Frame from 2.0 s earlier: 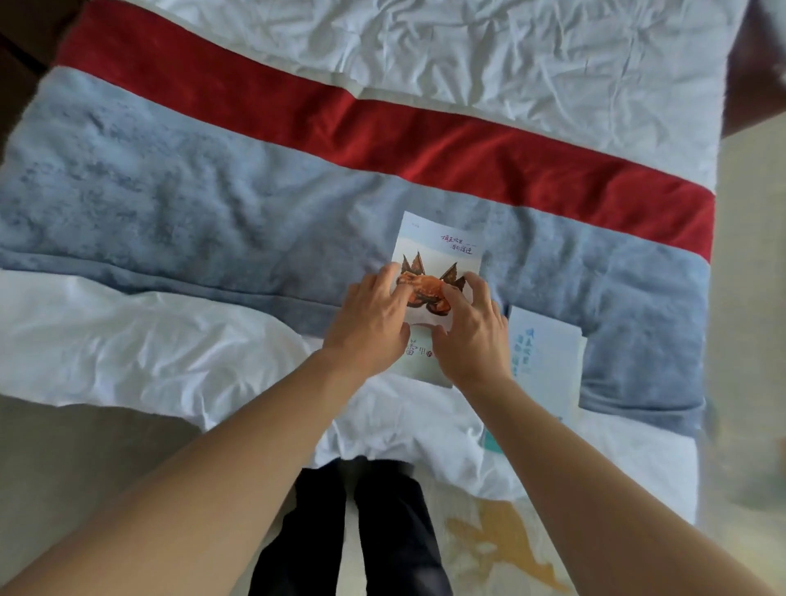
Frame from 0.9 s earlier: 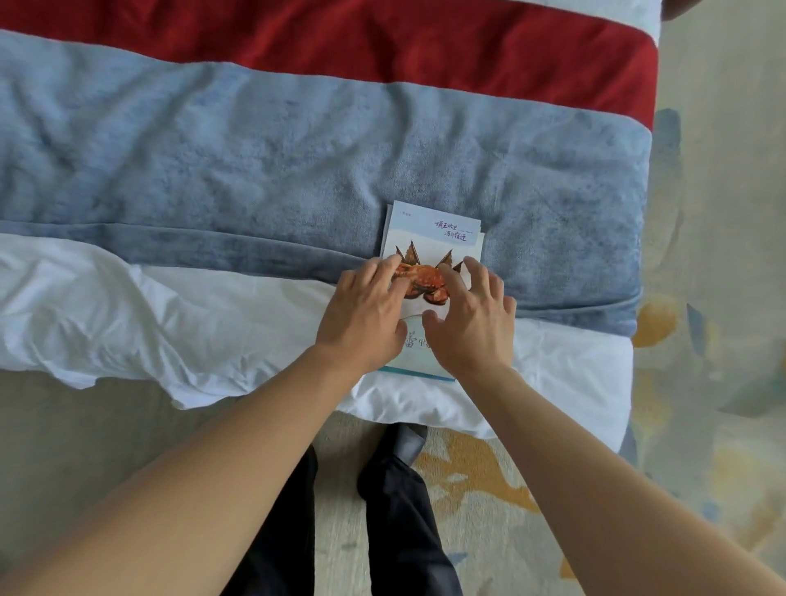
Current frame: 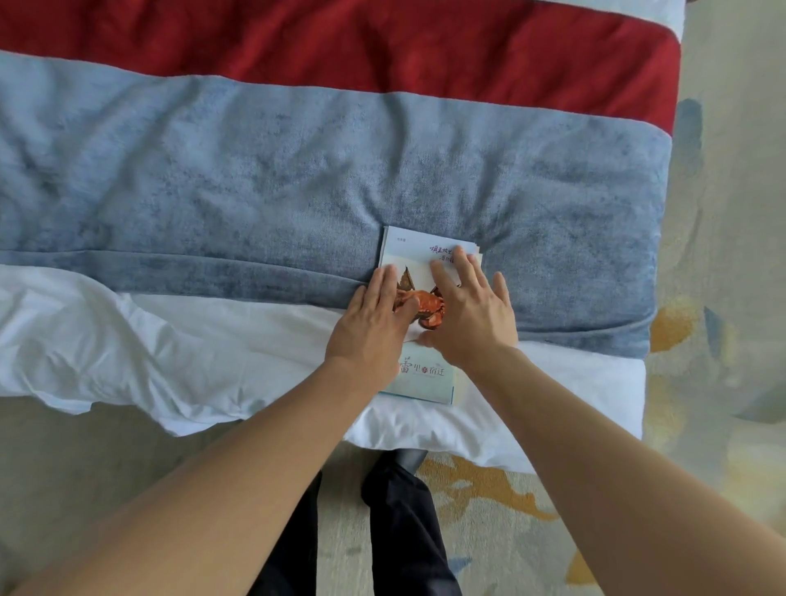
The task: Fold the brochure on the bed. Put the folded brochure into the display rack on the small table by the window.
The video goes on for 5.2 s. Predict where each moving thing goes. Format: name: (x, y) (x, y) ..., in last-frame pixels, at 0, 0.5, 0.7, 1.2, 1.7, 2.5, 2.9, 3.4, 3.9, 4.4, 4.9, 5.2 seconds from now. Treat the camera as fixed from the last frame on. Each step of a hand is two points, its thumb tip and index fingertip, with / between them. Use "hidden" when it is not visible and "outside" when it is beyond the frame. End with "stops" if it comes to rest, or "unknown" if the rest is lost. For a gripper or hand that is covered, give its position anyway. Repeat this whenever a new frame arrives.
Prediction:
crab-cover brochure: (422, 313) (425, 314) (422, 312) (424, 314) (428, 314) (437, 199) hidden hidden hidden hidden hidden hidden
left hand: (396, 342)/(414, 289) (390, 328)/(416, 264) (391, 323)/(416, 259) (388, 337)/(400, 264) (382, 329)/(407, 265) (374, 229)/(413, 122) unknown
right hand: (412, 334)/(439, 258) (436, 333)/(430, 279) (432, 323)/(424, 273) (427, 341)/(459, 274) (435, 333)/(469, 272) (462, 229)/(491, 126) unknown

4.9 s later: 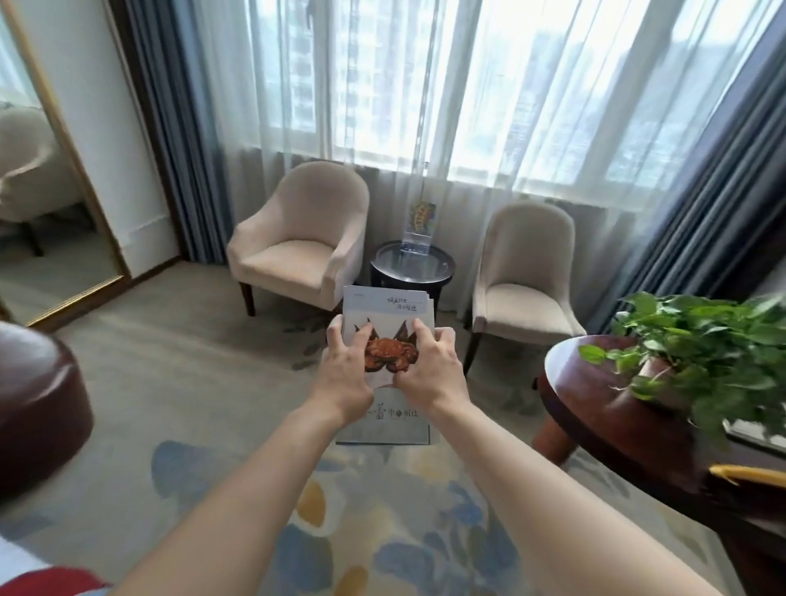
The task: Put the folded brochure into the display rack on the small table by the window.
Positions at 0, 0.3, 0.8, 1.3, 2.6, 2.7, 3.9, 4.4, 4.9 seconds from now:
crab-cover brochure: (387, 362) (402, 330) (392, 264) (414, 231) (425, 201) (425, 206) (410, 262) (410, 262) (412, 243)
left hand: (364, 379)/(366, 324) (384, 337)/(389, 292) (376, 270)/(382, 238) (403, 233)/(408, 209) (422, 203)/(422, 189) (422, 208)/(422, 194) (404, 260)/(405, 254) (407, 256)/(403, 257) (403, 236)/(404, 235)
right hand: (401, 363)/(411, 323) (413, 328)/(426, 292) (400, 266)/(412, 238) (421, 230)/(431, 209) (429, 200)/(435, 190) (428, 204)/(434, 195) (415, 262)/(421, 257) (417, 260)/(422, 260) (420, 243)/(425, 238)

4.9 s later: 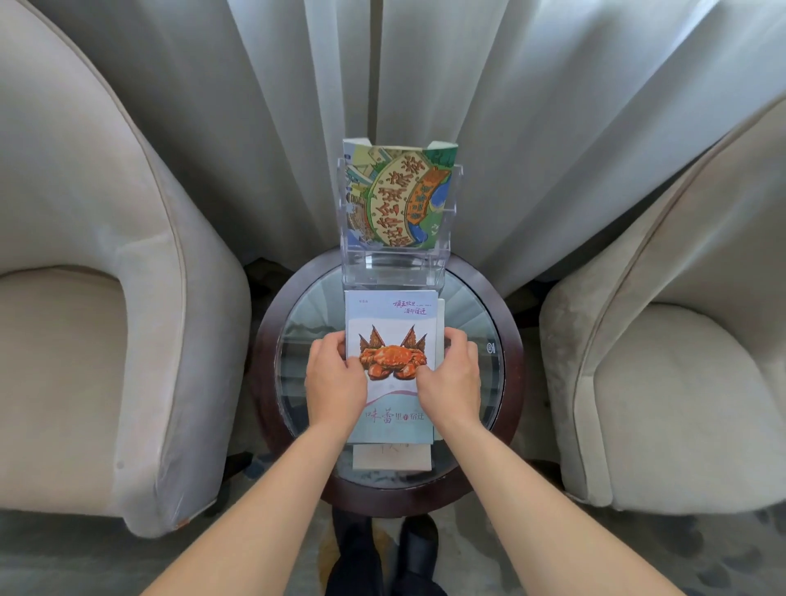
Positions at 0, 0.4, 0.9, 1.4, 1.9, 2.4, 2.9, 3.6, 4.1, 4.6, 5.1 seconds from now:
crab-cover brochure: (391, 366) (395, 305) (418, 195) (403, 175) (398, 223) stops
peach brochure with red gate picture: (392, 453) (392, 453) (392, 453) (392, 453) (392, 453) (392, 453) (392, 453) (398, 390) (400, 389) (400, 376) (401, 284)
left hand: (350, 348)/(353, 334) (354, 278)/(353, 269) (375, 174)/(370, 165) (357, 157)/(357, 151) (358, 212)/(355, 208) (373, 211)/(359, 200) (371, 251)/(364, 238) (385, 383)/(366, 376) (370, 375)/(364, 367) (361, 356)/(371, 350) (353, 276)/(358, 263)
right hand: (421, 361)/(435, 333) (432, 297)/(450, 273) (459, 186)/(483, 165) (439, 176)/(459, 163) (430, 219)/(446, 205) (437, 220)/(455, 197) (438, 257)/(457, 237) (423, 384)/(424, 382) (422, 383)/(425, 376) (426, 359)/(426, 355) (431, 281)/(432, 276)

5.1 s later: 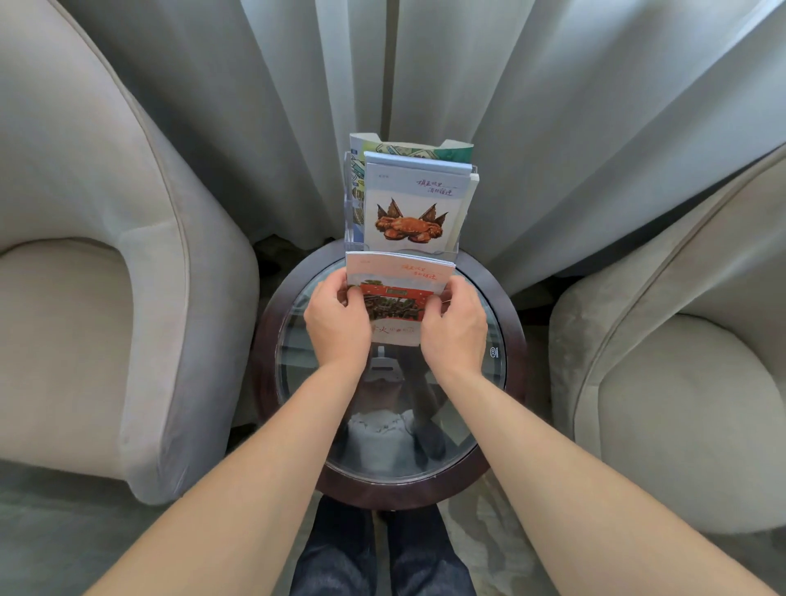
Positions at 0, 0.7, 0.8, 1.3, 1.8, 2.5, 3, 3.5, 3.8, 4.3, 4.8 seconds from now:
peach brochure with red gate picture: (395, 301) (397, 302) (400, 290) (416, 212) (409, 246) (414, 251) (413, 248) (416, 245) (418, 244) stops
left hand: (352, 279)/(358, 265) (360, 287)/(367, 279) (363, 276)/(369, 267) (368, 199)/(378, 197) (370, 237)/(374, 232) (389, 257)/(367, 229) (388, 259)/(359, 217) (392, 251)/(376, 216) (392, 248)/(378, 216) (384, 237)/(358, 205) (389, 215)/(375, 179)
right hand: (433, 289)/(434, 282) (434, 298)/(434, 288) (436, 288)/(437, 275) (462, 216)/(459, 211) (451, 244)/(448, 243) (445, 254)/(452, 238) (448, 254)/(470, 221) (442, 257)/(461, 214) (444, 258)/(462, 217) (440, 250)/(472, 208) (444, 231)/(468, 187)

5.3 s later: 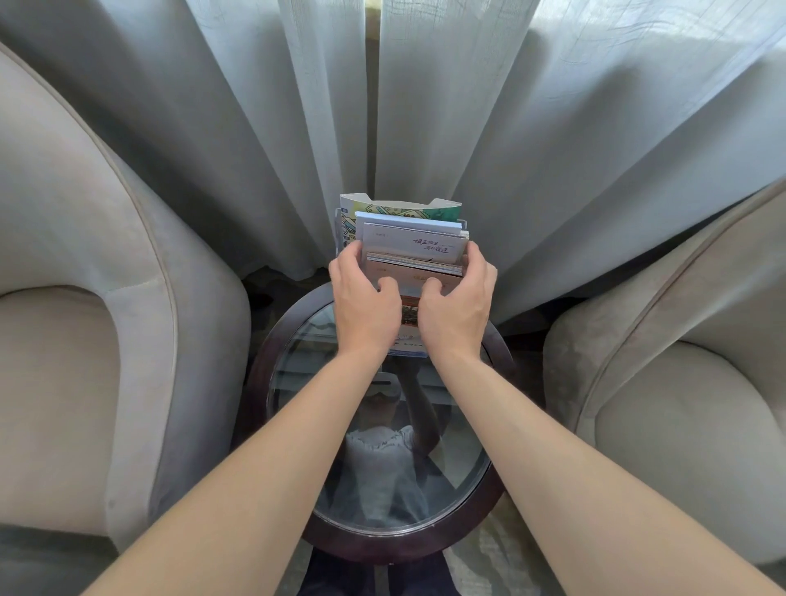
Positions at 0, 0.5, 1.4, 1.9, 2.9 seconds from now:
clear acrylic display rack: (405, 347) (405, 347) (405, 347) (391, 311) (396, 299)
left hand: (385, 278)/(366, 242) (384, 277)/(370, 249) (392, 294)/(372, 265) (351, 319)/(328, 298) (353, 314)/(341, 287)
right hand: (437, 281)/(467, 244) (440, 281)/(463, 248) (418, 302)/(444, 265) (422, 340)/(453, 300) (425, 327)/(444, 294)

